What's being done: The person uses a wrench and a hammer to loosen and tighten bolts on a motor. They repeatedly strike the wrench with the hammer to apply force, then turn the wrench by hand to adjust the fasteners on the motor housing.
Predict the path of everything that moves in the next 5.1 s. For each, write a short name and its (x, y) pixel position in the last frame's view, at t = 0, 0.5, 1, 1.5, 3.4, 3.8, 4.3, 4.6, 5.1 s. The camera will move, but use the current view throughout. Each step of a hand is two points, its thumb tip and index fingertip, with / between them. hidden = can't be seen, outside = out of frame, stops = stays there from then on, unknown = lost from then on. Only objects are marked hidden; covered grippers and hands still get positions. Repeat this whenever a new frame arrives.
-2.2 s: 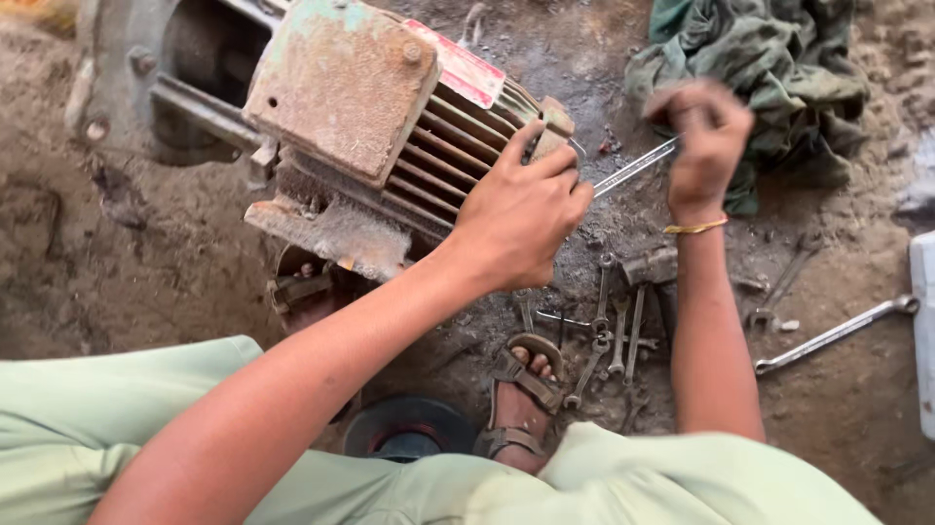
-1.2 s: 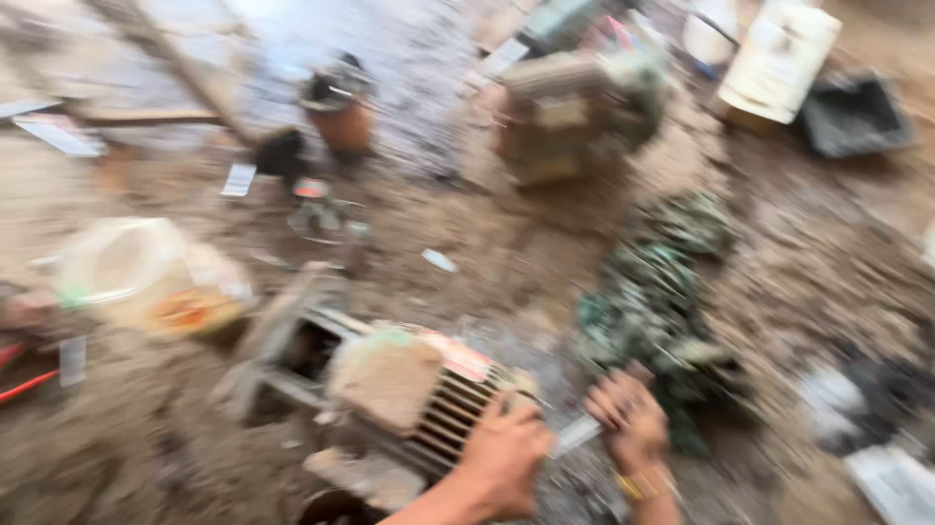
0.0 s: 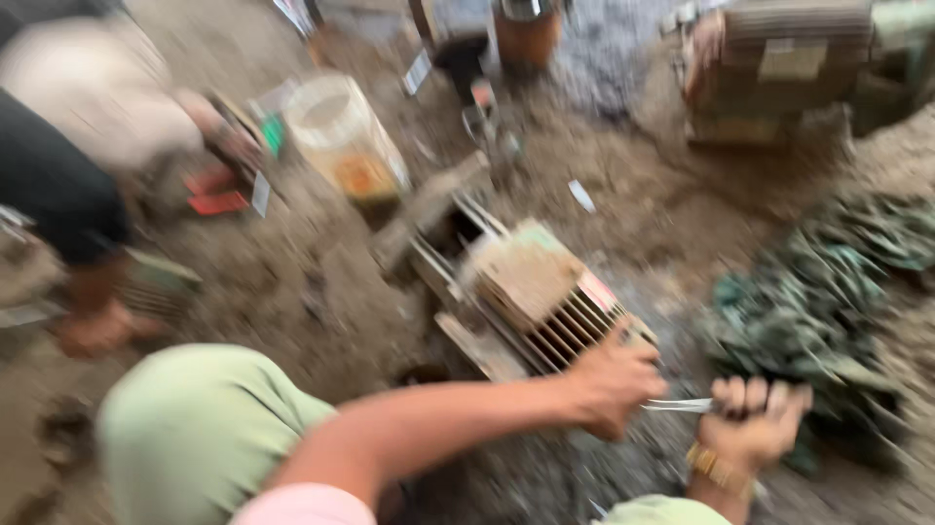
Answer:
long silver combination wrench: (704, 405) (695, 388) (698, 377) (695, 374) (696, 395) (685, 397) (689, 482) (675, 496) (708, 440)
right hand: (785, 404)/(765, 401) (778, 374)/(761, 366) (790, 358)/(767, 372) (811, 371)/(785, 357) (786, 377)/(765, 376) (721, 376)/(698, 389) (739, 468)/(717, 471) (723, 514)/(702, 517) (744, 406)/(729, 435)

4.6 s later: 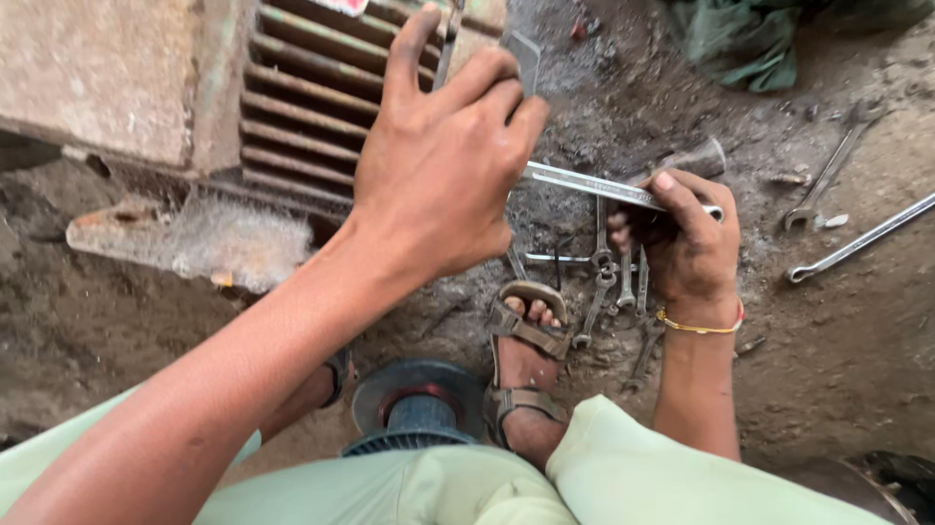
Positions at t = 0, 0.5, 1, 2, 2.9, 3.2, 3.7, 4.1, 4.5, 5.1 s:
long silver combination wrench: (608, 190) (636, 101) (642, 154) (639, 211) (593, 203) (629, 143) (660, 176) (578, 235) (572, 232) (637, 131)
right hand: (668, 184)/(643, 197) (686, 13)/(666, 77) (724, 109)/(680, 158) (749, 210)/(666, 218) (678, 200)/(620, 213) (685, 79)/(651, 140) (756, 156)/(690, 191) (666, 263)/(612, 257) (645, 250)/(601, 257) (713, 70)/(671, 118)

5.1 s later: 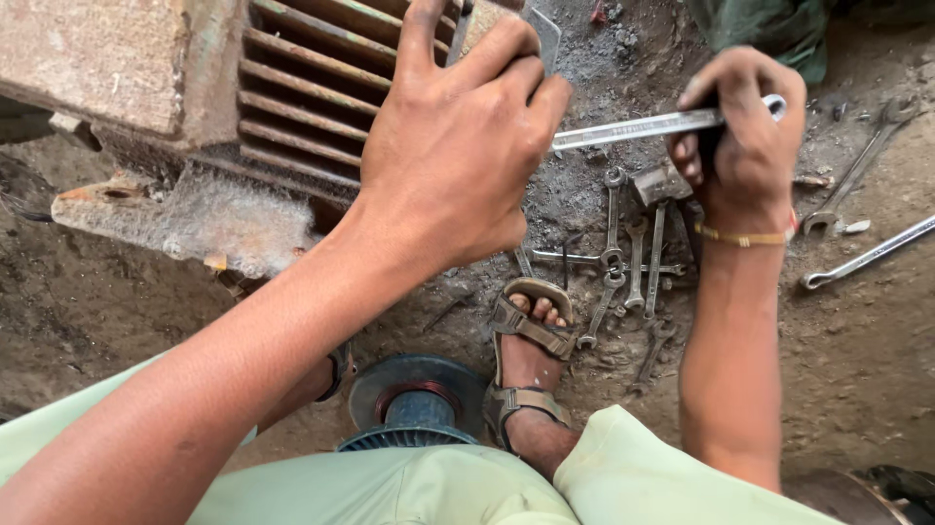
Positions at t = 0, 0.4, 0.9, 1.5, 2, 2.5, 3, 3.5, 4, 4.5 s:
long silver combination wrench: (657, 125) (692, 120) (581, 234) (621, 199) (627, 191) (633, 46) (633, 49) (624, 53) (639, 69) (632, 203)
right hand: (743, 62)/(694, 113) (801, 61)/(744, 103) (667, 254)/(622, 252) (726, 180)/(674, 202) (734, 152)/(699, 162) outside/(644, 14) outside/(639, 37) outside/(623, 46) (659, 12)/(647, 77) (717, 212)/(650, 212)

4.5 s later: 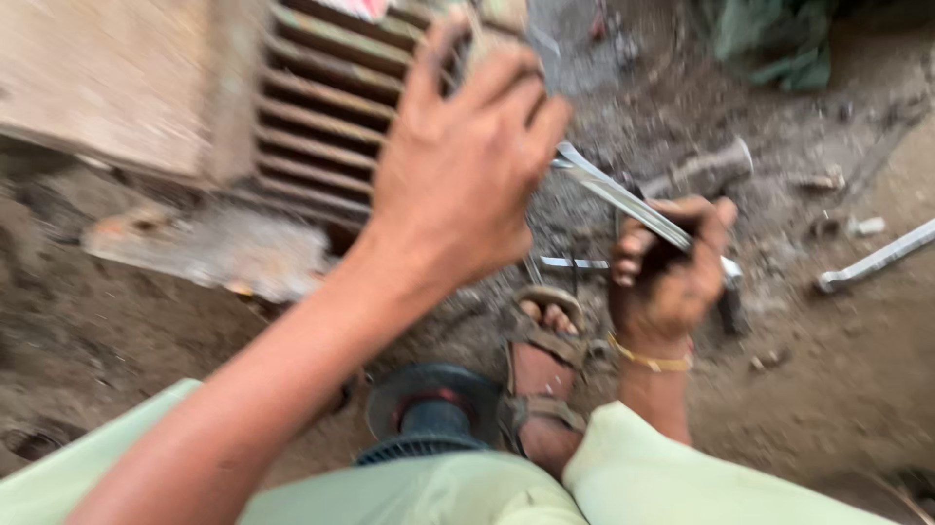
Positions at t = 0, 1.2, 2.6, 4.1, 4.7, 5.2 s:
long silver combination wrench: (640, 210) (605, 232) (688, 166) (635, 190) (696, 150) (596, 255)
right hand: (726, 217)/(658, 218) (681, 233)/(620, 260) (757, 109)/(710, 159) (696, 150)/(647, 187) (781, 94)/(729, 140) (667, 271)/(622, 258)

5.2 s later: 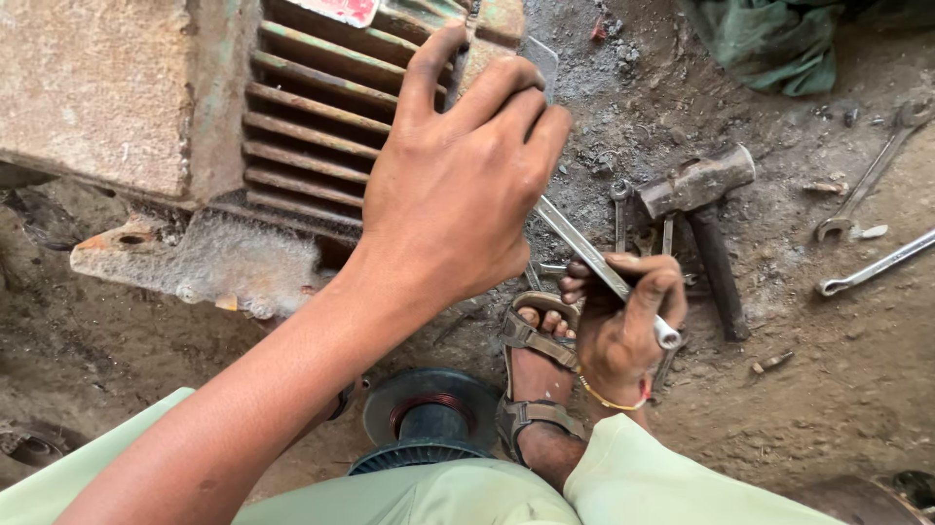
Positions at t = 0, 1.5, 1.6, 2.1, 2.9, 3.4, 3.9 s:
long silver combination wrench: (596, 262) (651, 194) (648, 193) (671, 131) (600, 263) (590, 257) (658, 125)
right hand: (669, 280)/(622, 266) (710, 170)/(667, 196) (707, 161)/(663, 189) (706, 73)/(671, 124) (683, 283)/(636, 266) (655, 275)/(615, 262) (693, 56)/(666, 113)

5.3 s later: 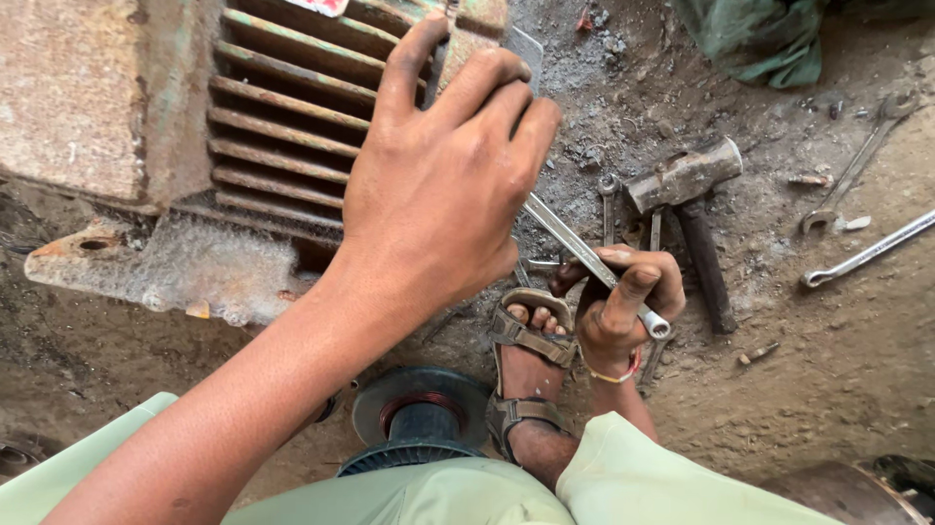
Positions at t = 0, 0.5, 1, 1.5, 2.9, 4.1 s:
long silver combination wrench: (584, 254) (650, 124) (728, 84) (596, 252) (656, 131) (608, 236)
left hand: (482, 187)/(524, 123) (481, 185)/(523, 121) (488, 170)/(539, 101) (481, 184)/(535, 105) (482, 185)/(533, 109) (482, 188)/(528, 114)
right hand: (646, 270)/(613, 259) (682, 53)/(659, 114) (842, 6)/(754, 64) (690, 261)/(641, 259) (745, 59)/(693, 111) (699, 221)/(642, 244)

